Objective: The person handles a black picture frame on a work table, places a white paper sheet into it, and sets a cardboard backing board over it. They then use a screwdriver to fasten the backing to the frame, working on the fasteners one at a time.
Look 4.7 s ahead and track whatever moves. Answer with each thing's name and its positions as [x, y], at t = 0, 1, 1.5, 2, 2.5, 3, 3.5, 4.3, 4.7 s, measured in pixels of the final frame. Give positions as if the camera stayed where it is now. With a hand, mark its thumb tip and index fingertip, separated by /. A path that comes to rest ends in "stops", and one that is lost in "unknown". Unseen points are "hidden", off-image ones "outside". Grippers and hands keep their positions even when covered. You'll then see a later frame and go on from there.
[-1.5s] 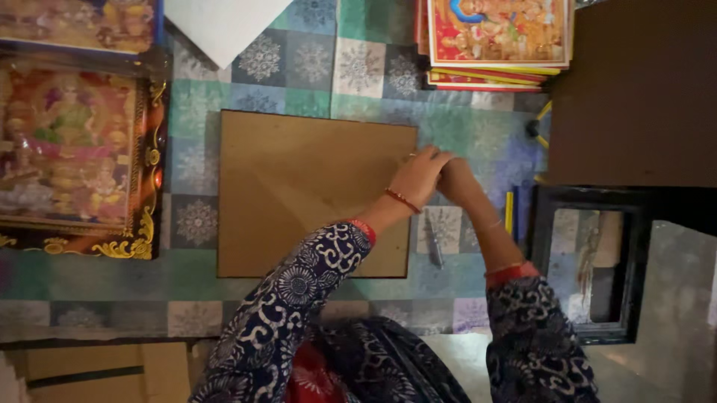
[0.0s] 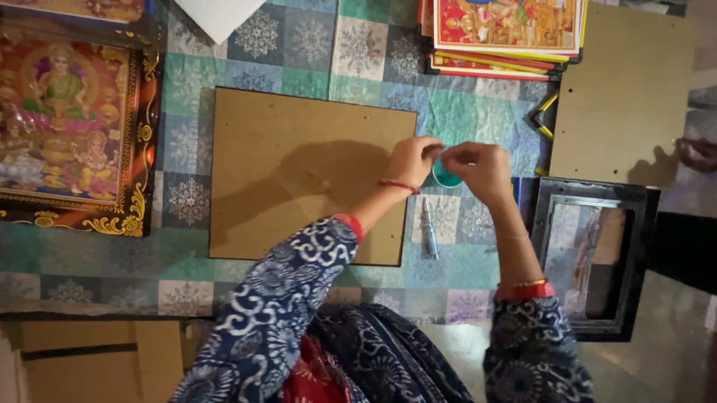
left hand: [436, 151]/[440, 145] [346, 219]/[347, 213] [378, 226]/[379, 225] [378, 224]/[382, 221] [370, 223]/[376, 222] [372, 216]/[377, 212] [379, 216]/[381, 213] stops
right hand: [447, 163]/[448, 155] [359, 227]/[359, 224] [384, 237]/[383, 235] [387, 235]/[386, 232] [388, 231]/[386, 227] [386, 224]/[389, 221] [389, 223]/[393, 223] [382, 233]/[384, 233] [389, 229]/[391, 226]

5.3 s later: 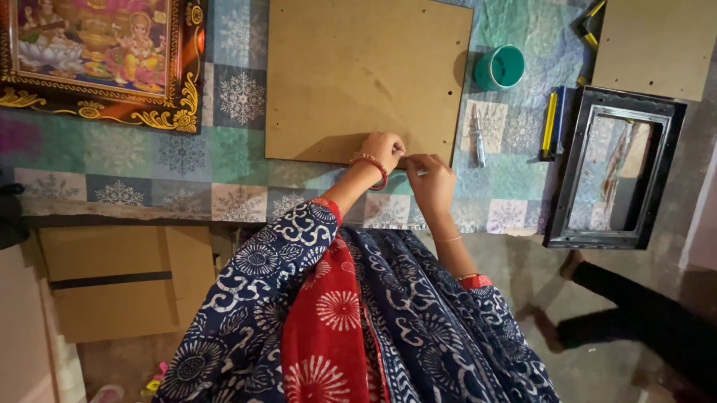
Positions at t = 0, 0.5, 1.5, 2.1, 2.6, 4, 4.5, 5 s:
small teal plastic cup: [500, 68] [500, 68] [500, 68] [432, 92] [435, 92] [507, 100] stops
left hand: [402, 152]/[403, 151] [402, 152]/[403, 148] [405, 140]/[407, 142] [409, 62]/[448, 58] [397, 60]/[435, 51] [358, 123]/[366, 106] [325, 105]/[340, 91] [327, 85]/[346, 75]
right hand: [410, 162]/[411, 158] [413, 156]/[412, 157] [463, 78]/[544, 51] [434, 123]/[443, 64] [434, 120]/[450, 65] [485, 101]/[546, 91] [330, 112]/[325, 100] [325, 93]/[316, 82]

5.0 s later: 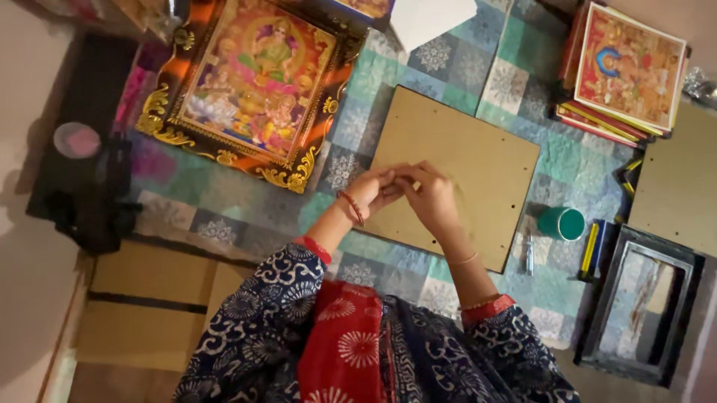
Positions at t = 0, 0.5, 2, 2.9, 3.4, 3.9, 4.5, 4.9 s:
left hand: [394, 170]/[411, 166] [400, 161]/[418, 156] [375, 154]/[388, 154] [378, 163]/[389, 145] [378, 158]/[395, 151] [382, 167]/[402, 168] [391, 188]/[407, 184] [398, 192]/[414, 191]
right hand: [401, 181]/[396, 170] [406, 166]/[406, 158] [409, 139]/[410, 140] [396, 162]/[397, 152] [383, 176]/[380, 169] [383, 201]/[383, 192] [387, 214]/[393, 206] [391, 216]/[395, 209]

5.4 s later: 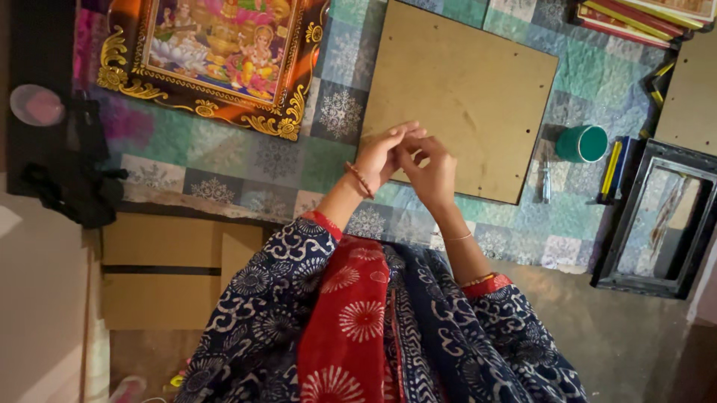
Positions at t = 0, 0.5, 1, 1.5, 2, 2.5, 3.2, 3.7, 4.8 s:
left hand: [402, 129]/[419, 123] [409, 147]/[416, 151] [408, 156]/[412, 162] [395, 157]/[403, 150] [365, 153]/[368, 142] [376, 152]/[384, 141] [358, 113]/[367, 108] [347, 124]/[352, 121] [356, 140]/[360, 133]
right hand: [402, 149]/[404, 143] [418, 153]/[422, 150] [416, 166]/[419, 159] [411, 175]/[415, 171] [410, 178]/[414, 173] [386, 163]/[385, 151] [382, 138]/[384, 131] [380, 145]/[383, 136] [367, 144]/[367, 142]

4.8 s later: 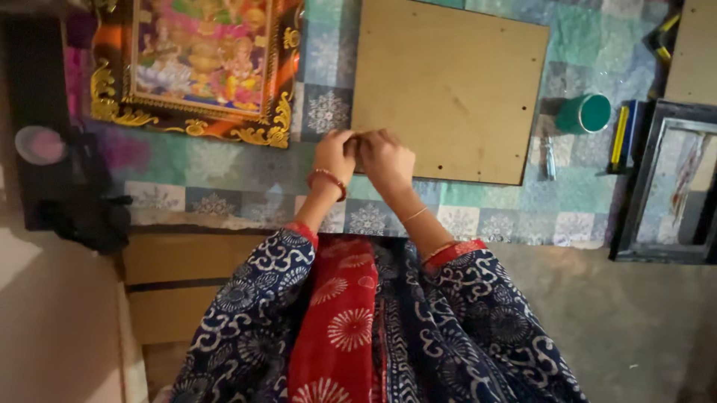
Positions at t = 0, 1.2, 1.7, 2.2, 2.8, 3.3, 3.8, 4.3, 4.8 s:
small clear-handled screwdriver: [550, 156] [553, 167] [543, 174] [545, 172] [546, 177] [546, 178] [552, 177] [555, 182] [559, 186]
left hand: [352, 137]/[356, 130] [330, 147]/[323, 126] [332, 148]/[323, 126] [334, 147]/[325, 126] [439, 156]/[440, 147] [478, 162]/[477, 156] [470, 154]/[470, 153] [468, 153]/[462, 148] [467, 151]/[458, 144]
right hand: [363, 140]/[363, 137] [532, 170]/[537, 161] [525, 182]/[530, 173] [528, 179]/[532, 172] [531, 183]/[535, 177] [525, 187]/[530, 179] [528, 182]/[531, 175] [530, 188]/[532, 181] [534, 190]/[536, 183]

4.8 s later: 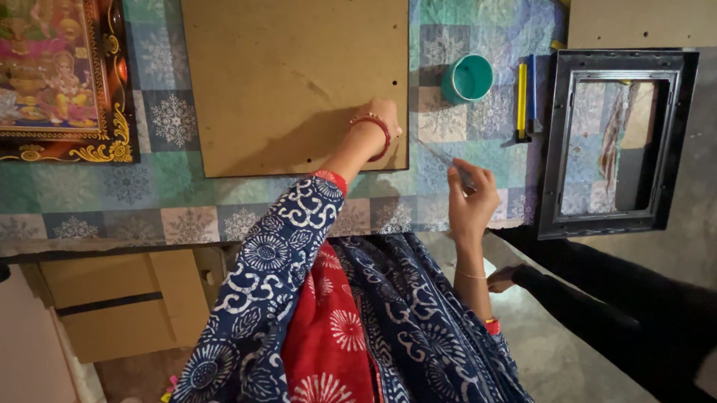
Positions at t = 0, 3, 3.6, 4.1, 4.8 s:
small clear-handled screwdriver: [450, 165] [431, 146] [429, 143] stops
right hand: [453, 168]/[456, 160] [426, 146]/[434, 140] [426, 142]/[433, 134] [423, 144]/[430, 138] [419, 143]/[429, 136]

